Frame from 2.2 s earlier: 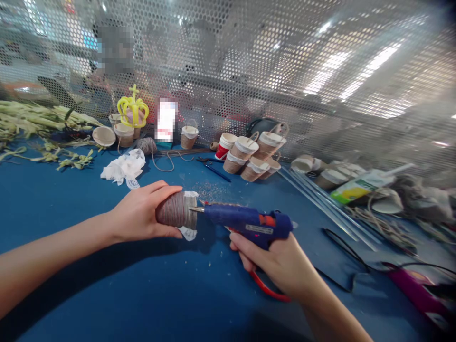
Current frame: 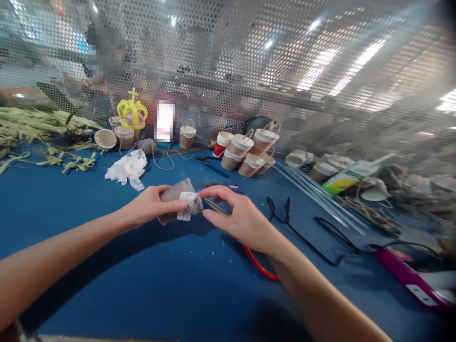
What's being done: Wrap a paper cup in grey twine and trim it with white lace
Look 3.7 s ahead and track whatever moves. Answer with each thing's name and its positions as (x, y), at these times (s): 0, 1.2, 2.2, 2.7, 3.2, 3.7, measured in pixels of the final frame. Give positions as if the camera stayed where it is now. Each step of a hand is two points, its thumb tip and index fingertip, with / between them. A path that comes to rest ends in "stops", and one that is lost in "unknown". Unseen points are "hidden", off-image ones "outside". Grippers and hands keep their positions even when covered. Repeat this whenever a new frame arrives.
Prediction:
twine-wrapped paper cup with white lace trim: (179, 200) (190, 209) (180, 224) (178, 229) (176, 234) (174, 236)
left hand: (189, 203)/(182, 202) (189, 204)/(187, 207) (188, 198)/(179, 203) (189, 204)/(180, 207) (191, 209)/(188, 205) (189, 207)/(199, 219)
right hand: (206, 209)/(199, 197) (205, 215)/(209, 218) (198, 239)/(203, 246) (195, 245)/(201, 255) (194, 252)/(200, 263) (197, 256)/(199, 265)

